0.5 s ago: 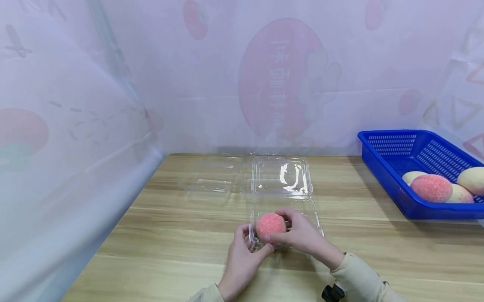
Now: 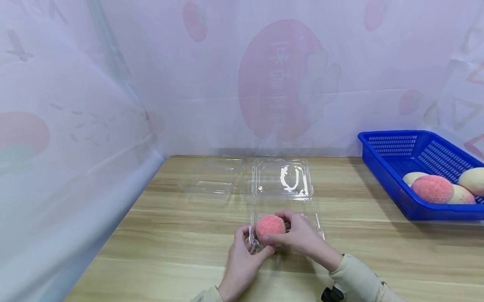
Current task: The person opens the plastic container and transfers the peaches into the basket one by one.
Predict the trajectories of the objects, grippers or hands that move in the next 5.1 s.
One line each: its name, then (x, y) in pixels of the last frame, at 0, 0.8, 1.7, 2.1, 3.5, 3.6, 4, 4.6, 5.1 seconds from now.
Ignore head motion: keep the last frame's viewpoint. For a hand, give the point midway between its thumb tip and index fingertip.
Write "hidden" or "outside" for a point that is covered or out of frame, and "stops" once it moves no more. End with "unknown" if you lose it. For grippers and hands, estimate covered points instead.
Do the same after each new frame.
pink peach: (271, 228) (270, 228) (272, 226) (274, 223) (289, 208) (291, 206) (302, 198) (324, 189) (345, 182)
right hand: (262, 226) (262, 227) (262, 226) (265, 221) (284, 207) (286, 204) (297, 197) (318, 187) (340, 180)

